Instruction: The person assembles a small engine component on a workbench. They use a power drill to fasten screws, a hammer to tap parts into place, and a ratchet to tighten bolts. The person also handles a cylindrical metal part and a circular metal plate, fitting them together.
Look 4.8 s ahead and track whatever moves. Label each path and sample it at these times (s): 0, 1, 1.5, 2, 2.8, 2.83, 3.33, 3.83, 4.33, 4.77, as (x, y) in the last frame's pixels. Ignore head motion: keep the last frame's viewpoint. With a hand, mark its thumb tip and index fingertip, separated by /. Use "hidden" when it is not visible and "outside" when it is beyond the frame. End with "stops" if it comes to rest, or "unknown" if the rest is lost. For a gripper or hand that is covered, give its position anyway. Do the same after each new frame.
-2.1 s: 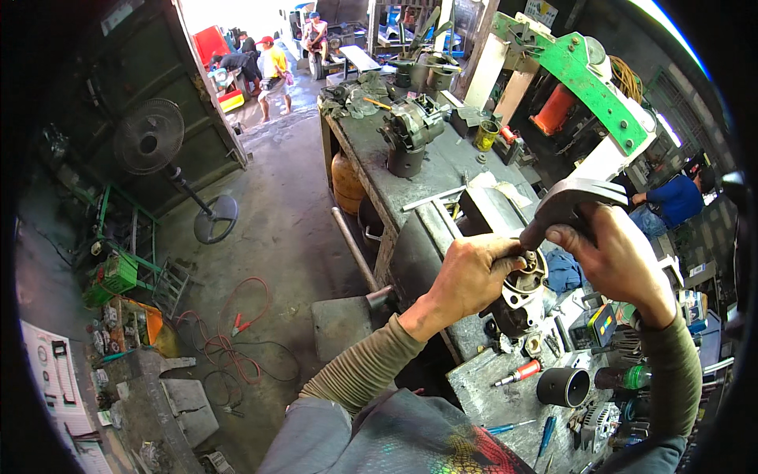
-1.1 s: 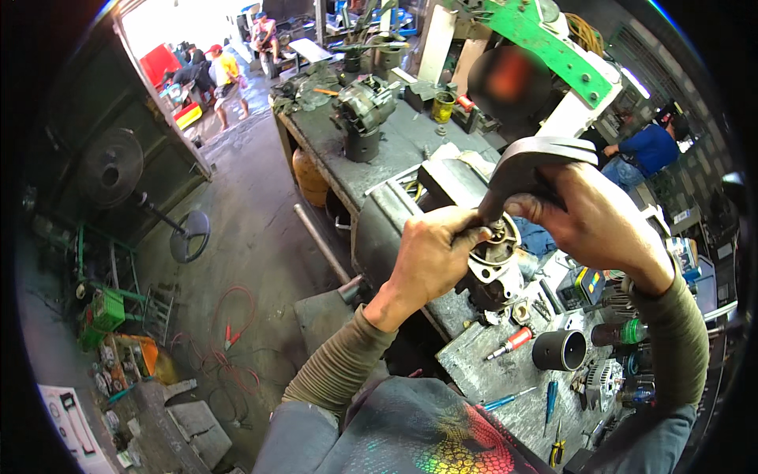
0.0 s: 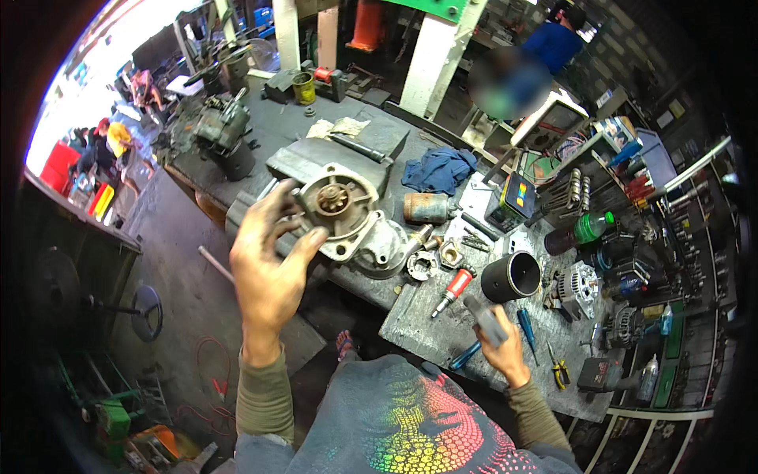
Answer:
claw hammer with blue grip: (488, 325) (487, 337) hidden hidden (519, 341) (519, 341) (482, 331) (536, 155) hidden hidden
red-handled impact driver: (454, 290) (478, 293) (161, 106) (249, 120) (249, 144) (251, 145) (266, 134) (283, 141) (299, 117) (286, 126)
left hand: (318, 233)/(287, 186) (483, 309)/(474, 249) (159, 10)/(131, 32) (272, 40)/(224, 42) (261, 82)/(259, 100) (259, 79)/(257, 100) (295, 91)/(280, 101) (316, 92)/(308, 109) (337, 109)/(316, 100) (333, 99)/(308, 118)
right hand: (478, 330)/(484, 313) (482, 334)/(491, 319) (305, 223)/(313, 189) (304, 224)/(309, 206) (327, 245)/(330, 210) (343, 250)/(346, 210) (483, 342)/(490, 319) (533, 128)/(517, 117) (216, 10)/outside (264, 44)/(290, 5)

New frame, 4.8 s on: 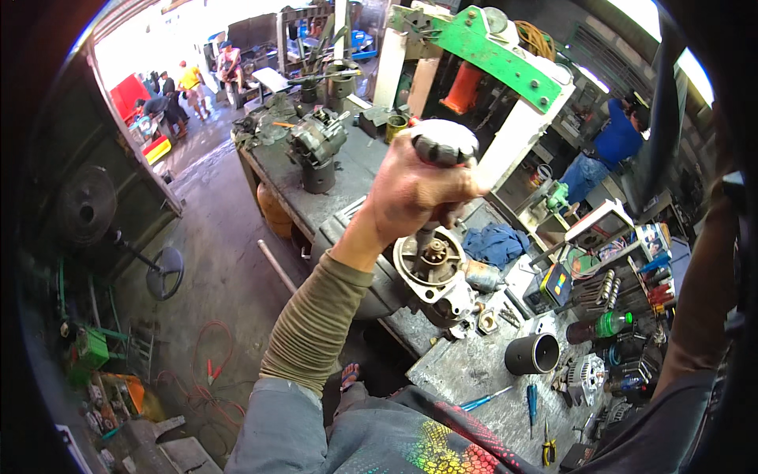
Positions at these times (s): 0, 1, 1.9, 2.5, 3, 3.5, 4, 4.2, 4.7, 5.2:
claw hammer with blue grip: (657, 130) (491, 24) (725, 157) (602, 30) (594, 21) (523, 366) (512, 416) (497, 406) (522, 430) (533, 451)
red-handled impact driver: (435, 184) (440, 185) (452, 179) (477, 196) (476, 181) (476, 193) (480, 225) (430, 214) (350, 182) (374, 184)
left hand: (488, 185)/(461, 188) (478, 188)/(468, 185) (486, 185)/(464, 199) (502, 185)/(475, 182) (485, 163)/(464, 172) (460, 220)/(432, 148) (404, 196)/(380, 138) (385, 177)/(351, 135) (331, 142)/(316, 118) (347, 137)/(320, 99)
right hand: (488, 139)/(490, 102) (456, 71)/(462, 49) (472, 121)/(490, 101) (477, 96)/(492, 87) (514, 65)/(491, 78) (502, 361)/(504, 350) (493, 398)/(509, 381) (476, 383)/(492, 367) (510, 417)/(529, 409) (529, 432)/(544, 425)

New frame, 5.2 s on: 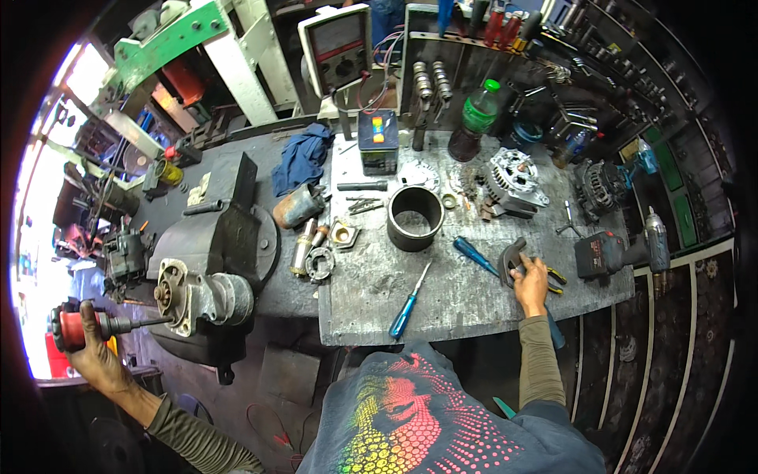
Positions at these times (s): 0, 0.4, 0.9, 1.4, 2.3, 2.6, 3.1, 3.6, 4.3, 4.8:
red-handled impact driver: (97, 326) (95, 325) (80, 312) (454, 253) (483, 252) (479, 254) (469, 254) (459, 274) stops
starter motor housing with pinion gear: (198, 299) (198, 299) (198, 299) (198, 299) (198, 299) (198, 299) (198, 299) (190, 294) (196, 292) (310, 287)
light blue-handled screwdriver: (407, 308) (407, 308) (407, 308) (407, 308) (407, 308) (420, 285) (423, 287) stops
dark blue-handled screwdriver: (476, 256) (476, 256) (476, 256) (476, 256) (456, 244) (459, 251) stops
metal vise handle bar: (224, 372) (224, 372) (224, 372) (224, 372) (224, 372) (224, 372) (224, 372) (224, 372) (292, 391) (249, 363)
left hand: (82, 306)/(65, 303) (111, 302)/(89, 311) (127, 310)/(97, 295) (435, 294)/(431, 281) (451, 266)/(464, 257) (409, 310)/(405, 292) (437, 298)/(425, 288) (223, 374)/(191, 376) (254, 392)/(272, 385) (332, 340)/(286, 285)
right hand: (514, 274)/(522, 255) (471, 264)/(474, 245) (398, 266)/(394, 248) (437, 248)/(435, 246) (470, 256)/(486, 245) (467, 255)/(488, 242) (453, 261)/(456, 250) (223, 322)/(205, 260) (227, 311)/(213, 260) (350, 319)/(334, 251)

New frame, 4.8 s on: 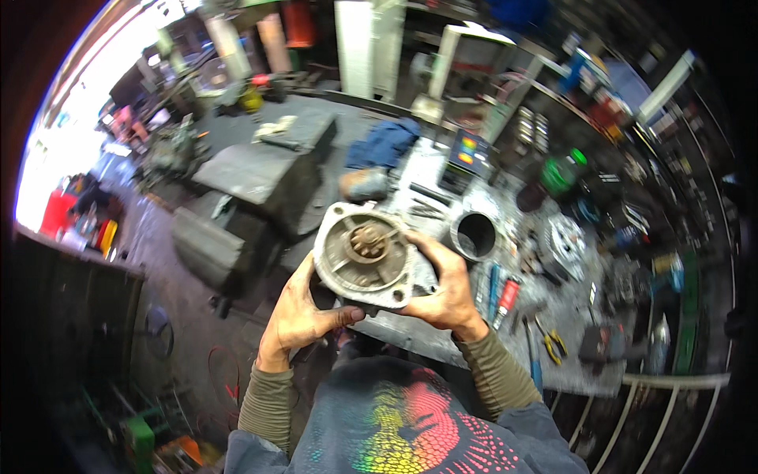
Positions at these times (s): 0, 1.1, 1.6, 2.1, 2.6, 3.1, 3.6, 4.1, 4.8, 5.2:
starter motor housing with pinion gear: (368, 257) (429, 290) (433, 288) (435, 303) (438, 304) (430, 305) (433, 297) stops
dark blue-handled screwdriver: (494, 288) (513, 263) (485, 254) (469, 254) (472, 255) (454, 251) (446, 250) (461, 254) stops
left hand: (363, 316)/(340, 246) (400, 315)/(407, 254) (426, 307)/(454, 261) (454, 295)/(470, 251) (467, 278)/(463, 254) (463, 271)/(471, 250) (446, 268)/(452, 255) (450, 270)/(463, 245) (460, 274)/(464, 247) (456, 272)/(463, 254)
right hand: (388, 303)/(401, 236) (506, 263)/(521, 241) (475, 262)/(505, 227) (481, 272)/(483, 236) (492, 267)/(490, 231) (463, 277)/(460, 238) (458, 255)/(469, 226) (447, 255)/(448, 218) (451, 245)/(468, 229) (451, 255)/(462, 224)

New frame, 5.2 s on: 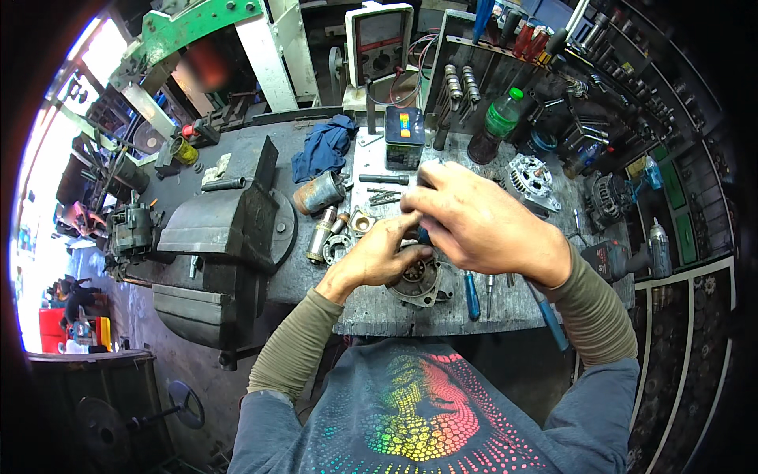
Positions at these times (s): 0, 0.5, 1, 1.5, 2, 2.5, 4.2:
starter motor housing with pinion gear: (417, 280) (416, 280) (417, 280) (418, 280) (416, 274) (410, 273) (395, 270)
dark blue-handled screwdriver: (424, 235) (427, 229) (423, 233) (426, 228) (452, 228) (461, 286) (417, 287)
left hand: (431, 248)/(431, 228) (425, 247)/(422, 229) (431, 252)/(426, 228) (433, 250)/(433, 224) (404, 258)/(424, 246) (412, 254)/(422, 246) (378, 219)/(380, 198)
right hand: (416, 236)/(416, 201) (417, 223)/(415, 191) (431, 221)/(428, 193) (433, 230)/(415, 205) (473, 194)/(457, 210) (477, 270)/(450, 287) (439, 308)/(418, 274)

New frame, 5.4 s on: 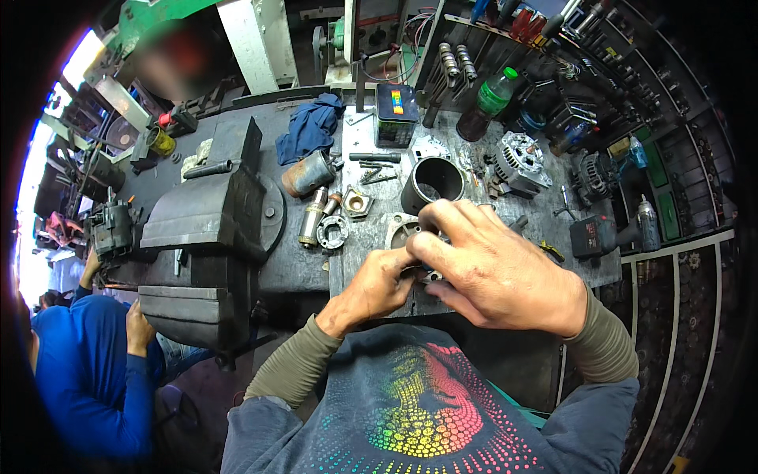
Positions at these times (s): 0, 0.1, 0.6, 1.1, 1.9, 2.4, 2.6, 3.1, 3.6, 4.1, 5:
starter motor housing with pinion gear: (410, 246) (410, 243) (412, 247) (412, 248) (410, 249) (411, 247) (414, 255) (427, 260) (419, 255) (420, 244) (425, 251)
dark blue-handled screwdriver: (424, 268) (424, 256) hidden hidden hidden (437, 255) (439, 257) (443, 261) (447, 264) (461, 241) (455, 219)
left hand: (427, 281)/(430, 250) (425, 274)/(425, 245) (427, 273)/(423, 246) (427, 278)/(433, 249) (426, 276)/(432, 248) (421, 273)/(423, 240) (427, 273)/(428, 239) (428, 282)/(433, 251) (431, 268)/(428, 241) (426, 264)/(409, 249) (419, 266)/(402, 264)
right hand: (438, 273)/(431, 245) (449, 270)/(444, 242) (437, 277)/(432, 250) (440, 274)/(425, 243) (424, 277)/(428, 247) (447, 264)/(439, 230) (444, 265)/(436, 231) (458, 281)/(427, 251) (456, 259)/(431, 235) (461, 244)/(453, 212) (453, 215)/(458, 192)

